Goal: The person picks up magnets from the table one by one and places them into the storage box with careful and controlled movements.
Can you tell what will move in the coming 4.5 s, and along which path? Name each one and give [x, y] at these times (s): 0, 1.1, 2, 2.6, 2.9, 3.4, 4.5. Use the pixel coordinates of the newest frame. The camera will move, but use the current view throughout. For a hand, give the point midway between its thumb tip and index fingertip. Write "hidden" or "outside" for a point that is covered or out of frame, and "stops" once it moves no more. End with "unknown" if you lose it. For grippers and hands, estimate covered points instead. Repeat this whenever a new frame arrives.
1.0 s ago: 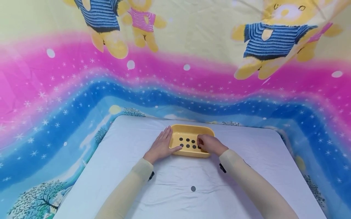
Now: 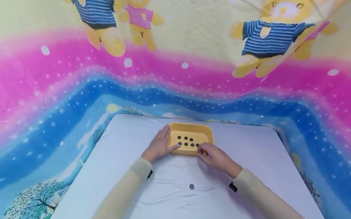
small round black magnet: [191, 187] [191, 187] [191, 187] [190, 190] [191, 186] [194, 166] [197, 140]
right hand: [200, 156] [193, 185] [193, 188] [193, 190] [193, 187] [196, 168] [198, 141]

